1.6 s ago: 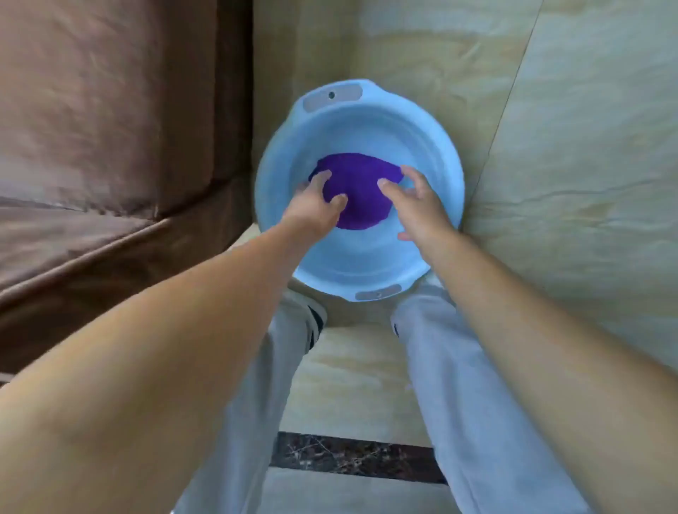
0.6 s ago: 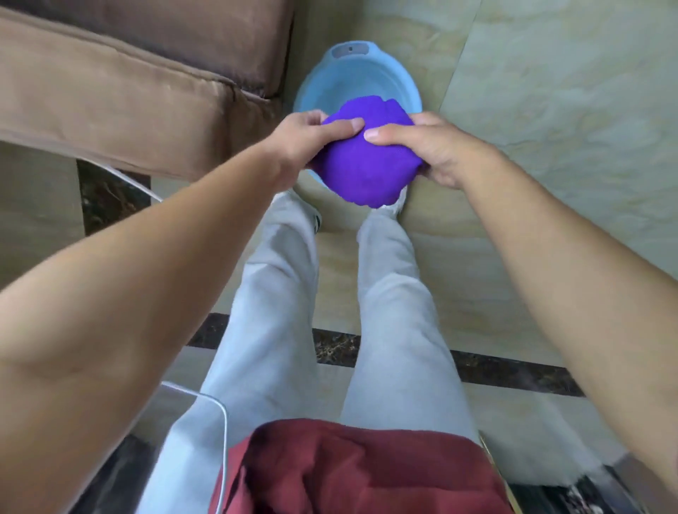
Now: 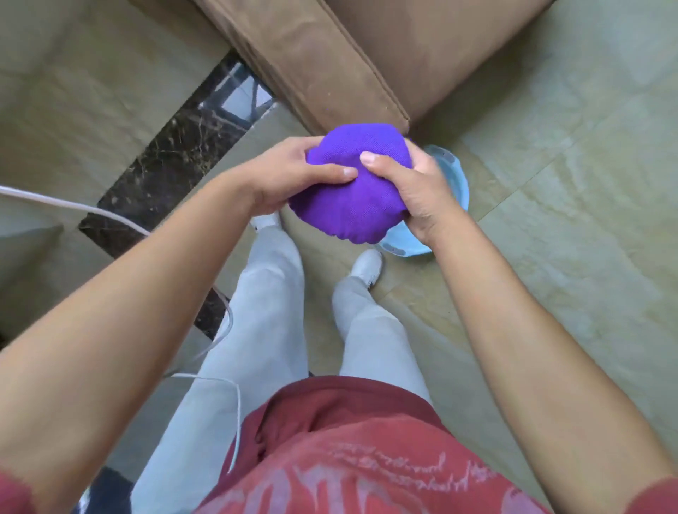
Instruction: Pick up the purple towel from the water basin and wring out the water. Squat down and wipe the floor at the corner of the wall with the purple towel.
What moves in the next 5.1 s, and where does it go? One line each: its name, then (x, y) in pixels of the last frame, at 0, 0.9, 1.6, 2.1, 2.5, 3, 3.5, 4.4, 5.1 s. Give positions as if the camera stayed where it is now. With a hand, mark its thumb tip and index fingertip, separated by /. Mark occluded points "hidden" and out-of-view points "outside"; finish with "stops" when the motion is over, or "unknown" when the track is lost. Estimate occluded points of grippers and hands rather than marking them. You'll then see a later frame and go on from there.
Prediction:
purple towel: (354, 182) outside (128, 24) outside outside (40, 86) (2, 143) (64, 222) (54, 259)
left hand: (353, 175)/(360, 159) outside (120, 28)/(112, 28) (115, 92)/(88, 79) (117, 126)/(90, 115) (94, 184)/(72, 191) (100, 212)/(80, 233) (131, 248)/(121, 276) (115, 281)/(108, 306)
right hand: (362, 161)/(365, 149) outside (134, 19)/(134, 6) (128, 23)/(126, 2) (109, 30)/(112, 5) (50, 120)/(41, 99) (21, 165)/(6, 151) (82, 226)/(65, 227) (74, 260)/(55, 257)

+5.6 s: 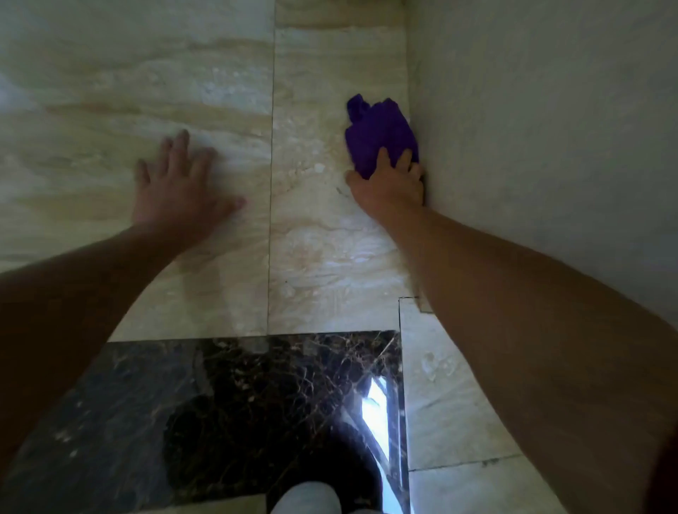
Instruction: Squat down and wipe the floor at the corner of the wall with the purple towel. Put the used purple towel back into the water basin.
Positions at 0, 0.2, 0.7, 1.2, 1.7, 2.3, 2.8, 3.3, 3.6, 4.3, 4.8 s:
purple towel: (381, 138) (381, 106) (373, 28) outside outside outside (386, 26) (398, 219) (397, 238) hidden hidden
left hand: (238, 197)/(205, 150) (188, 119)/(145, 87) (189, 110)/(142, 65) (187, 112)/(144, 66) (186, 114)/(143, 69) (186, 114)/(144, 72) (187, 105)/(144, 63) (238, 300)/(187, 225) (220, 295)/(180, 235) unknown
right hand: (350, 172)/(387, 147) (350, 135)/(387, 114) (352, 59)/(384, 42) (346, 8)/outside outside outside (380, 39)/(392, 42) (394, 234)/(397, 225) (396, 245)/(407, 229) unknown

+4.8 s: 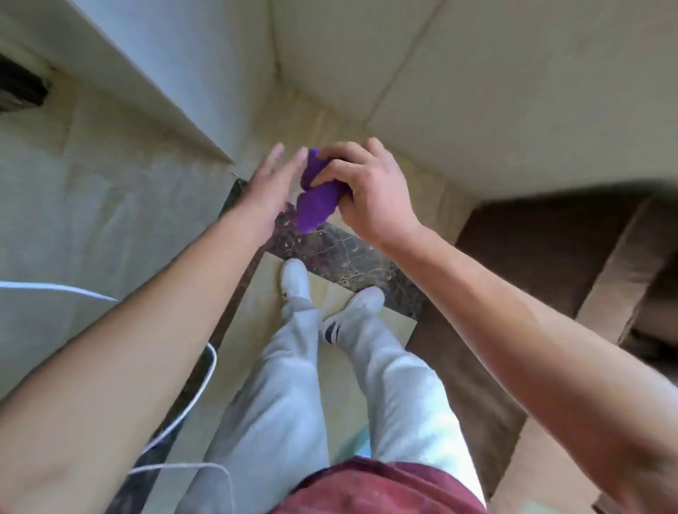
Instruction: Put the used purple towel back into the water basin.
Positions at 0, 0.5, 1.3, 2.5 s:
purple towel: (321, 191) (475, 368) outside (402, 479)
left hand: (306, 146)/(302, 150) (491, 355)/(493, 358) outside (413, 468)/(412, 464)
right hand: (344, 184)/(322, 183) (464, 410)/(474, 375) outside (410, 484)/(406, 482)

